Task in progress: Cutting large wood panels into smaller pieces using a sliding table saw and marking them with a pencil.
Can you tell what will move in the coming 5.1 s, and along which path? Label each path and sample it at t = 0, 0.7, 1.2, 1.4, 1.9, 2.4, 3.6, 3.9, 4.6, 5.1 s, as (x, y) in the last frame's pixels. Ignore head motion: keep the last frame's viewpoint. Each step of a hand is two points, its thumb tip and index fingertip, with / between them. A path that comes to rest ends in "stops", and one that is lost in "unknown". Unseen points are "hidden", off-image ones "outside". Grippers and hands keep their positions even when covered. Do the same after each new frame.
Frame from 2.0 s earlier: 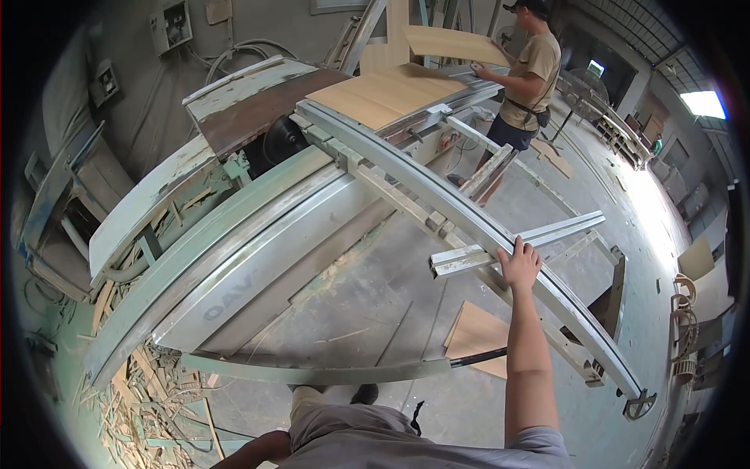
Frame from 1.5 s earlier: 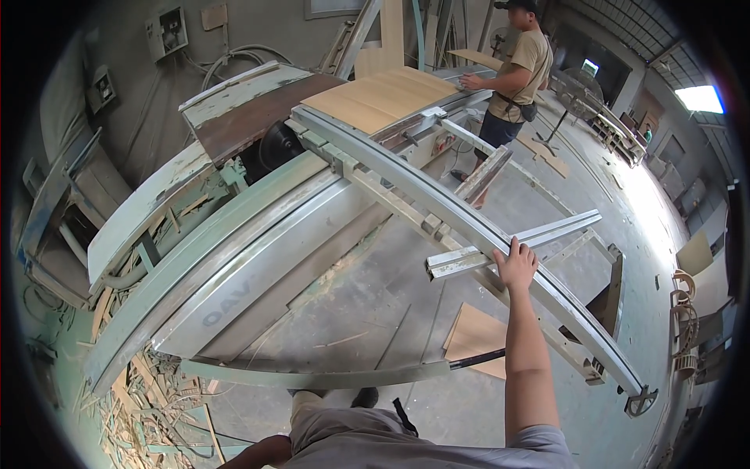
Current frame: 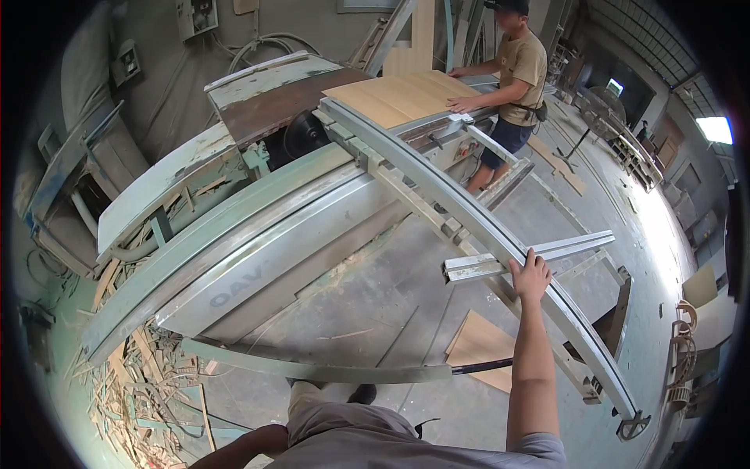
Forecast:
left hand: (288, 453)/(285, 449) (290, 458)/(294, 449) (288, 457)/(292, 449) (288, 456)/(293, 448) (288, 456)/(292, 448) (289, 455)/(293, 447) (290, 457)/(293, 449) (290, 460)/(295, 452) stops

